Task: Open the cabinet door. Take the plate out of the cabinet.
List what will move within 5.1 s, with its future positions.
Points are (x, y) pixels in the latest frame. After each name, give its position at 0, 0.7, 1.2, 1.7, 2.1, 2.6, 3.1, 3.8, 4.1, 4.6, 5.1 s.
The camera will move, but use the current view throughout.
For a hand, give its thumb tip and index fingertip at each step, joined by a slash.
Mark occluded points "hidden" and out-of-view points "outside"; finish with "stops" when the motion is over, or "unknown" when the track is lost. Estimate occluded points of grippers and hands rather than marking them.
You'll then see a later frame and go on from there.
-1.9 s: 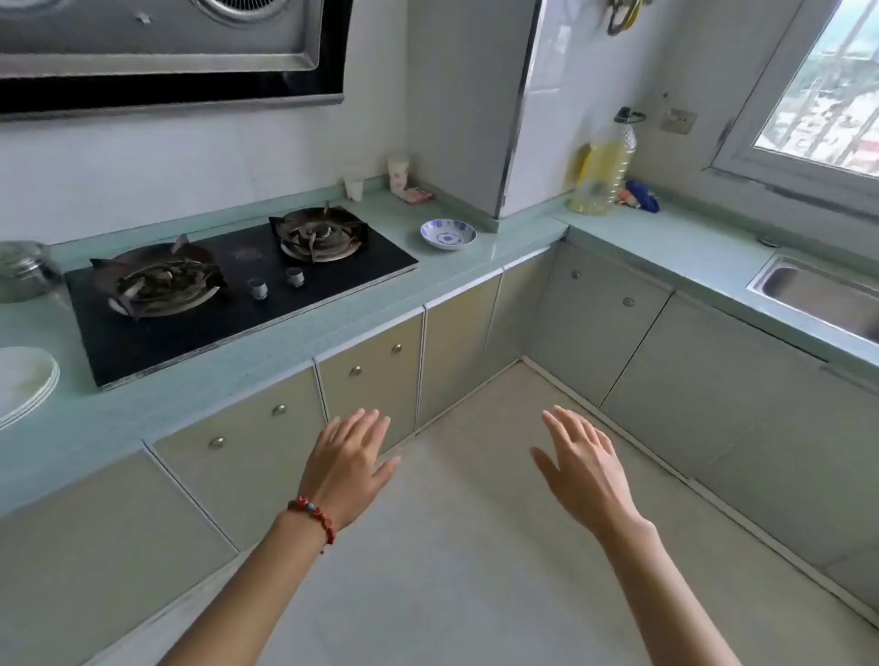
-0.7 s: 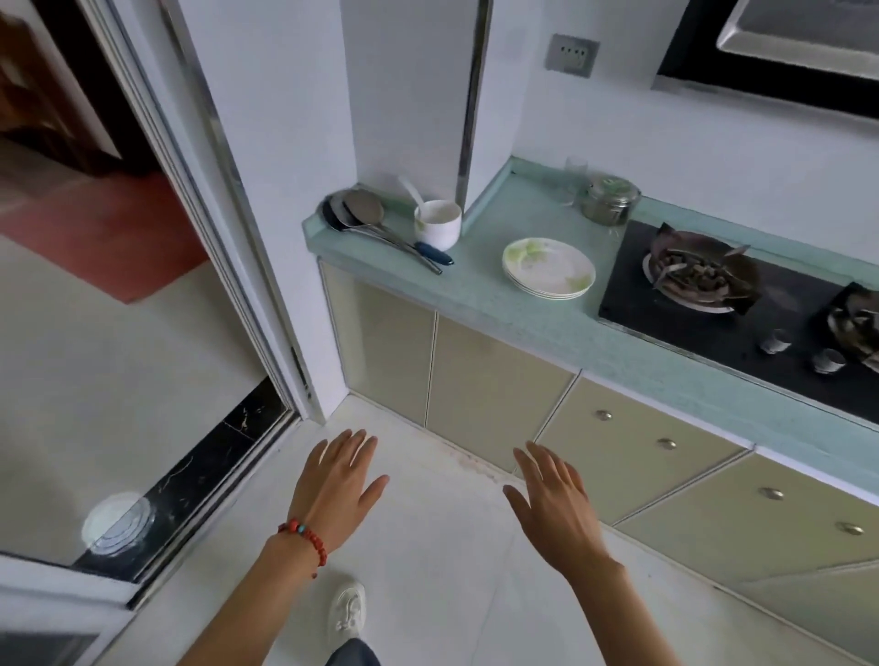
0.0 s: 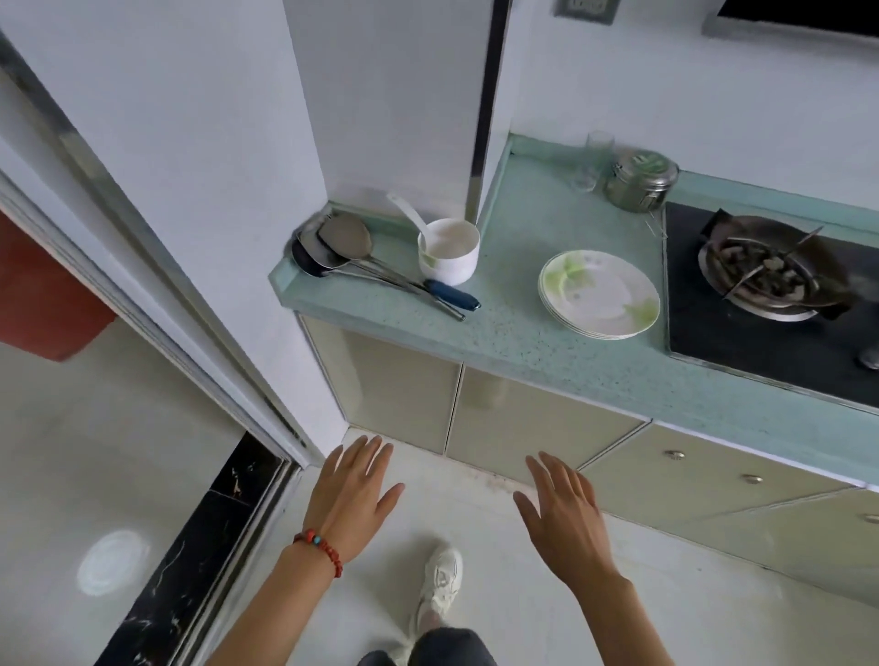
beige cabinet door: (387, 386) (387, 386) (393, 391) (376, 394) (348, 402) (321, 414) (311, 417) (287, 407) (273, 420) stops
beige cabinet door: (532, 427) (532, 427) (538, 433) (546, 443) (555, 465) (564, 481) (577, 508) (603, 526) (635, 544) stops
left hand: (396, 462)/(380, 475) (432, 376)/(426, 365) (450, 362)/(446, 351) (433, 388)/(434, 381) (397, 428)/(394, 424) (337, 459)/(334, 457) (278, 471)/(271, 462) (270, 492)/(266, 466) (351, 509)/(351, 476) (425, 486)/(422, 458) (452, 455)/(451, 435)
right hand: (518, 487)/(529, 453) (487, 391)/(494, 382) (467, 369)/(476, 362) (465, 399)/(468, 396) (470, 441)/(472, 450) (489, 497)/(488, 509) (535, 561)/(531, 567) (543, 623)/(573, 621) (495, 580)/(519, 566) (509, 517)/(523, 505) (510, 480)/(522, 474)

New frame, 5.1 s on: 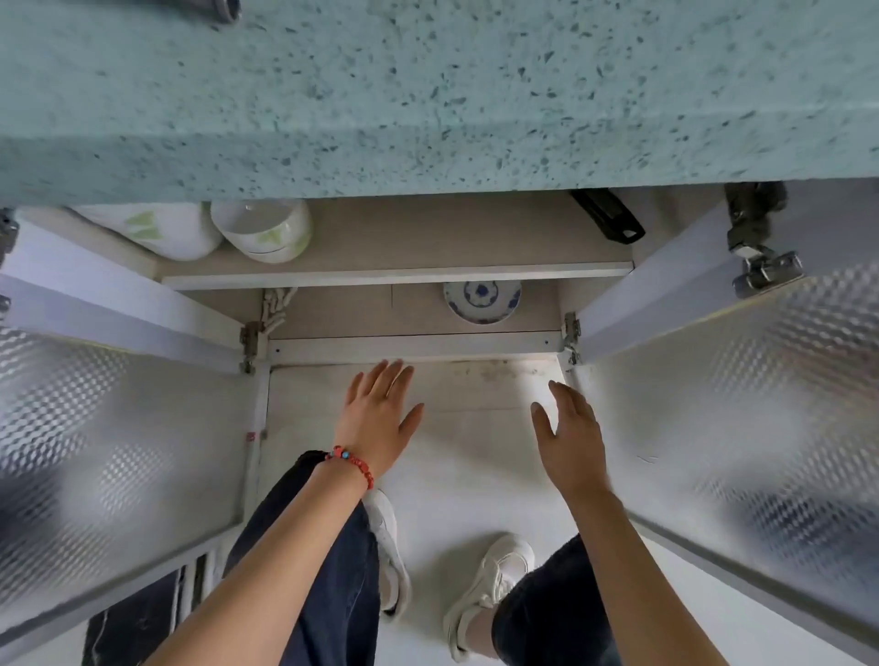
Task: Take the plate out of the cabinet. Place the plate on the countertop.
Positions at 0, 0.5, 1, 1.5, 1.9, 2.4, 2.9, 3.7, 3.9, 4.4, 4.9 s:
blue and white floral plate: (482, 295) (482, 295) (480, 293) (481, 292) (478, 322) (486, 359) (521, 407) (646, 572) outside hidden hidden
left hand: (419, 400)/(406, 363) (451, 332)/(442, 309) (449, 300)/(443, 284) (445, 292)/(455, 288) (444, 318)/(448, 305) (442, 359)/(446, 339) (459, 402)/(476, 378) (471, 470)/(531, 427) (505, 568)/(602, 538) unknown
right hand: (536, 405)/(551, 383) (517, 332)/(529, 319) (512, 294)/(518, 282) (512, 297)/(510, 294) (517, 328)/(513, 317) (534, 364)/(533, 351) (585, 423)/(584, 403) outside/(813, 632) outside unknown

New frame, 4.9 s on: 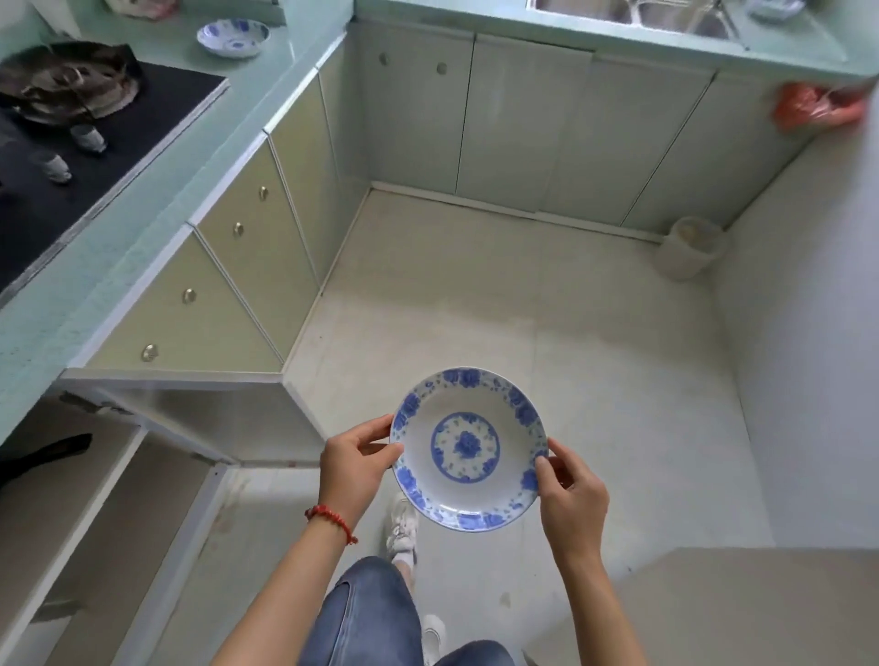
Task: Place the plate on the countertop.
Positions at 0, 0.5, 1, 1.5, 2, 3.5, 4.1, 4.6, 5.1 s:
blue and white floral plate: (467, 448) (500, 281) (550, 186) (573, 118) (569, 56) outside outside outside outside
left hand: (398, 448)/(401, 412) (445, 276)/(445, 253) (504, 185)/(508, 166) (534, 120)/(539, 98) (535, 60)/(541, 36) (415, 1)/outside outside outside outside
right hand: (540, 458)/(534, 437) (558, 292)/(557, 275) (598, 193)/(596, 178) (612, 125)/(610, 112) (602, 64)/(601, 51) outside outside outside outside

